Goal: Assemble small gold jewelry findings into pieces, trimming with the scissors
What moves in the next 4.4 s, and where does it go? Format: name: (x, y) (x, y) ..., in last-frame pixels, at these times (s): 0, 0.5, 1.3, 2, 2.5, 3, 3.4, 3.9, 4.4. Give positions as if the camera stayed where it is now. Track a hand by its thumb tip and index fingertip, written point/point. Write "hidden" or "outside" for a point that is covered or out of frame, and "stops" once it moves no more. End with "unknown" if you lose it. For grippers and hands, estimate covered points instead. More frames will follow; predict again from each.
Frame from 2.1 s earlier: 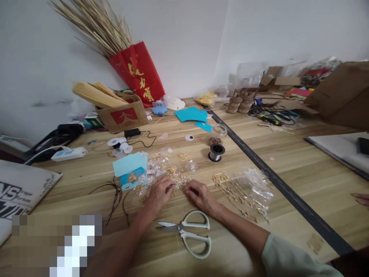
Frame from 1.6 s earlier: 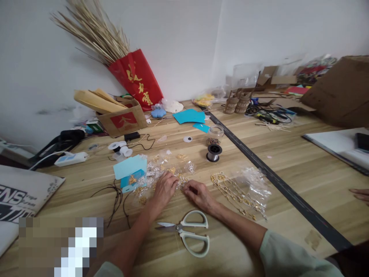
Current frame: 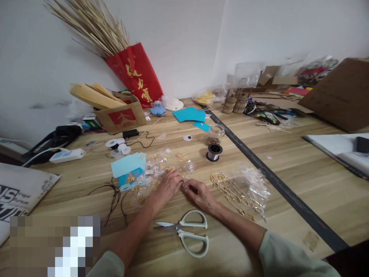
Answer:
left hand: (182, 182)/(183, 186) (182, 181)/(183, 185) (176, 187)/(178, 187) (178, 190)/(181, 189) stops

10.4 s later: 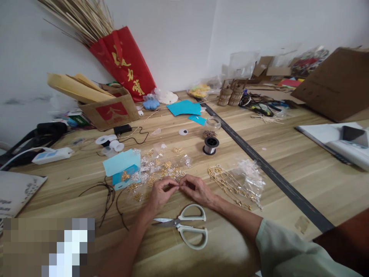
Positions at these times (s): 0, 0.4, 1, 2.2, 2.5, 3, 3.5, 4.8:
thin clear line with small beads: (179, 185) (180, 185) (179, 185) (182, 180) (182, 180) (183, 180) (183, 178) (180, 182)
tiny jewelry bead: hidden hidden hidden hidden hidden hidden (170, 177) (177, 181)
left hand: (178, 187)/(179, 188) (178, 186)/(178, 188) (179, 186)/(178, 189) (174, 180)/(179, 178) (174, 180)/(179, 180) (174, 180)/(177, 182) (169, 178)/(172, 179) (175, 183)/(176, 184)
right hand: (181, 188)/(181, 189) (181, 188)/(184, 188) (179, 189)/(180, 189) (184, 181)/(184, 182) (184, 181)/(183, 182) (184, 181)/(183, 181) (185, 179)/(185, 180) (182, 185)/(183, 188)

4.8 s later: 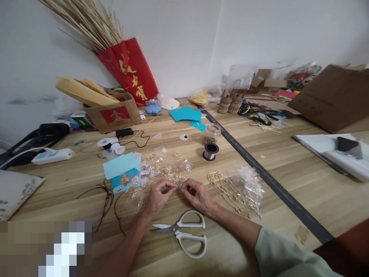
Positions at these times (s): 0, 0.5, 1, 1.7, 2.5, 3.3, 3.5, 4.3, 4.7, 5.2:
left hand: (175, 188)/(176, 189) (177, 188)/(178, 190) (177, 189)/(178, 191) (178, 189)/(178, 191) (176, 186)/(176, 190) (176, 186)/(176, 189) (176, 186)/(176, 189) (163, 178)/(164, 178) (158, 177)/(159, 176) (168, 183)/(169, 184)

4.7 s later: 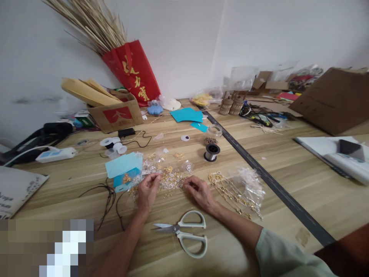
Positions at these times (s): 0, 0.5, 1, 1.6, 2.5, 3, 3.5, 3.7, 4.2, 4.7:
left hand: (160, 176)/(160, 176) (169, 183)/(171, 184) (171, 185)/(173, 186) (171, 186)/(173, 186) (164, 180)/(165, 181) (166, 185)/(167, 187) (168, 184)/(170, 185) stops

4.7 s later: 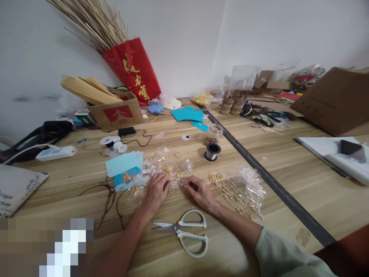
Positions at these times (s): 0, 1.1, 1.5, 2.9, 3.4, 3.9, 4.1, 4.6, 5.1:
tiny gold finding: hidden (168, 179) (169, 180) (174, 181) stops
left hand: (169, 181)/(171, 185) (166, 181)/(168, 182) (168, 181)/(169, 181) (173, 183)/(173, 184) stops
right hand: (186, 186)/(184, 188) (179, 184)/(178, 186) (180, 183)/(179, 186) (179, 185)/(179, 187) (179, 185)/(179, 187) (179, 184)/(179, 187) (179, 184)/(178, 186) (178, 184)/(178, 187) (181, 181)/(180, 185)

